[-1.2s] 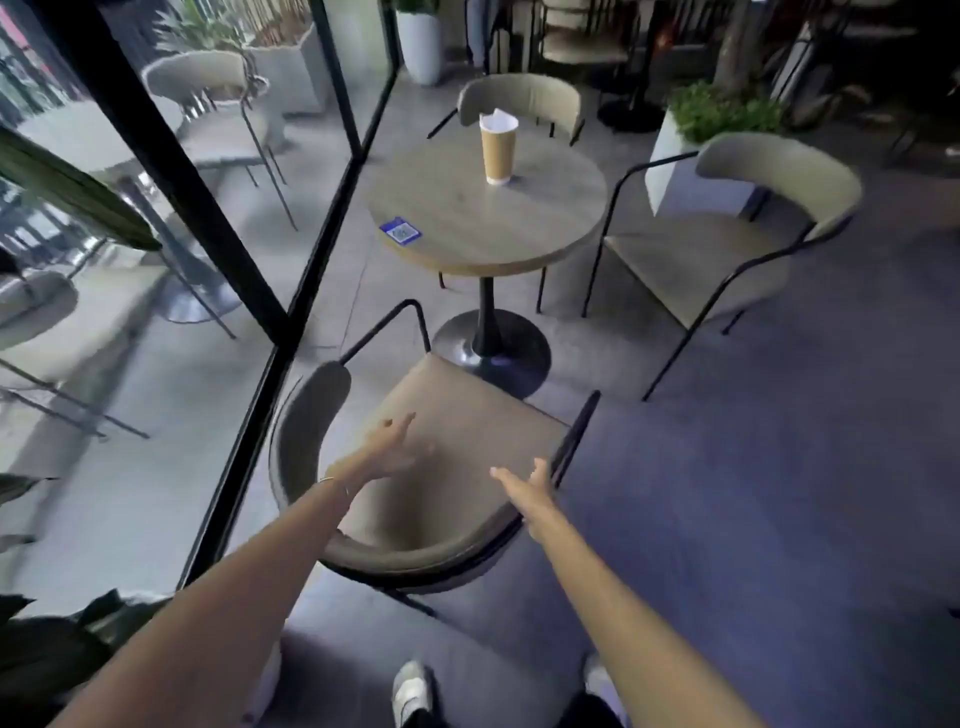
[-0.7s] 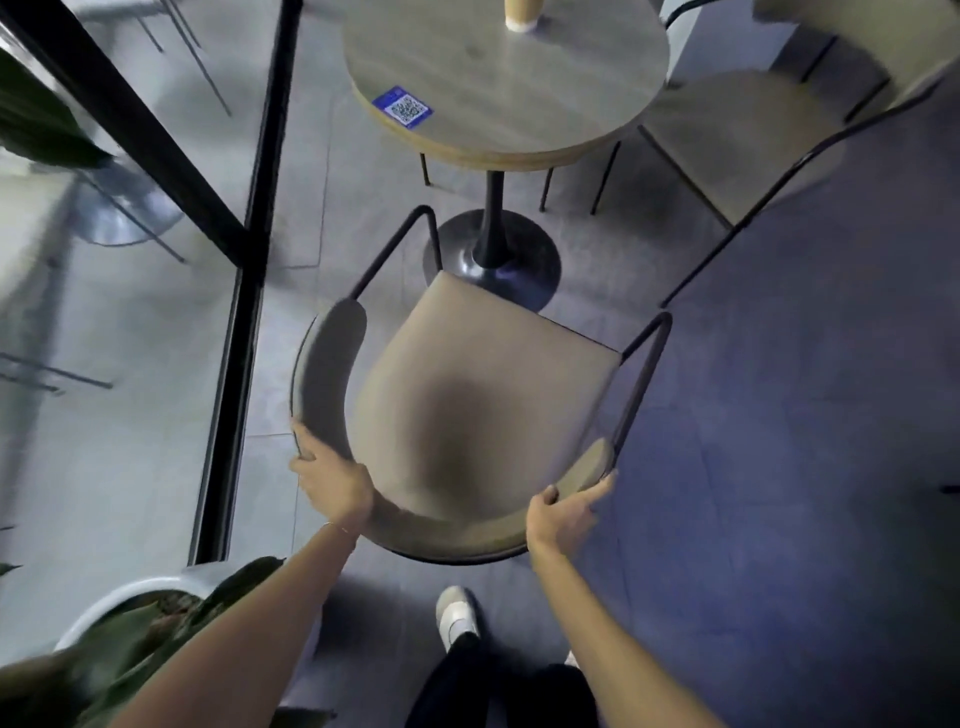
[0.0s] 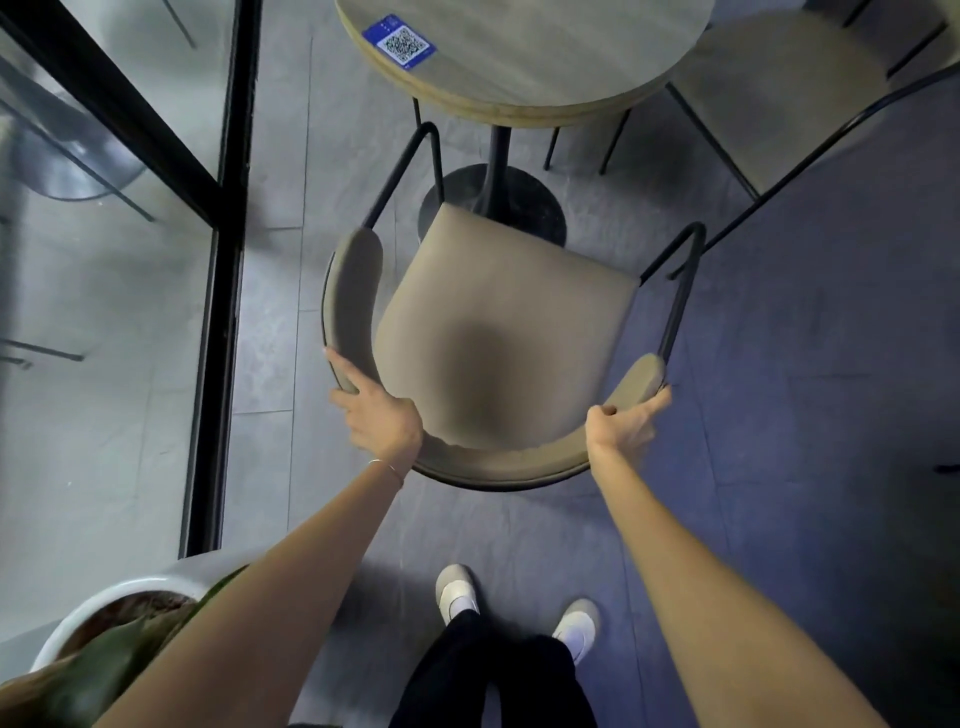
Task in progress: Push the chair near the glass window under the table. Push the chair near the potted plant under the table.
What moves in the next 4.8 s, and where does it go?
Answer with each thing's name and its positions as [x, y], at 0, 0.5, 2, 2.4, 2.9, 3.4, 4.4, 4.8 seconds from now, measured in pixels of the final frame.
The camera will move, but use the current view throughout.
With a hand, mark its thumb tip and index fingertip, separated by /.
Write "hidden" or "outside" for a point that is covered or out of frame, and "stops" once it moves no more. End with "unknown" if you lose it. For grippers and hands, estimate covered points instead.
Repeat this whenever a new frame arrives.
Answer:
beige chair with black metal frame: [495, 342] [525, 331] [880, 17] stops
beige chair with black metal frame: [787, 93] [787, 93] [787, 93] [787, 93] [787, 93] [804, 77] [735, 84] [737, 76]
left hand: [387, 414]/[322, 357] [389, 345]/[343, 295] outside outside outside outside outside outside
right hand: [611, 412]/[666, 391] [653, 380]/[701, 355] outside outside outside outside outside outside

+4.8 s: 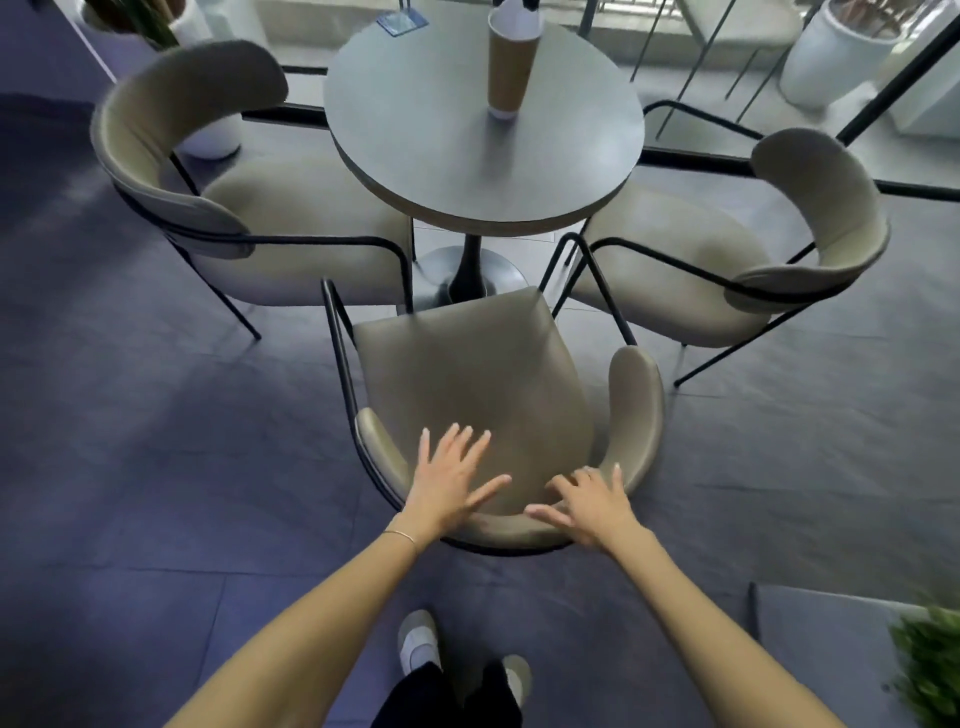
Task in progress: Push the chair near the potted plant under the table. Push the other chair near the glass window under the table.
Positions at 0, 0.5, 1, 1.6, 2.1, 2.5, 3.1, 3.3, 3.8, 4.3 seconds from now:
beige chair with black metal frame: [487, 405] [481, 418] [463, 423] [509, 359] stops
beige chair with black metal frame: [705, 263] [705, 263] [705, 263] [705, 263] [705, 263] [705, 263] [713, 252] [716, 247] [683, 240] [663, 227]
left hand: [507, 475]/[482, 429] [369, 427]/[338, 403] [377, 389]/[332, 353] [815, 307]/[782, 240] [894, 253]/[840, 225] [815, 235]/[774, 238] [818, 277]/[781, 257] [773, 246]/[741, 227] [727, 245]/[702, 259] [720, 229]/[698, 245]
right hand: [524, 507]/[553, 484] [631, 452]/[659, 385] [578, 475]/[630, 423] [897, 335]/[959, 278] [926, 233]/[944, 194] [867, 187]/[871, 152] [861, 173]/[852, 146] [855, 169]/[848, 140] [817, 147]/[809, 119] [777, 138]/[775, 95]

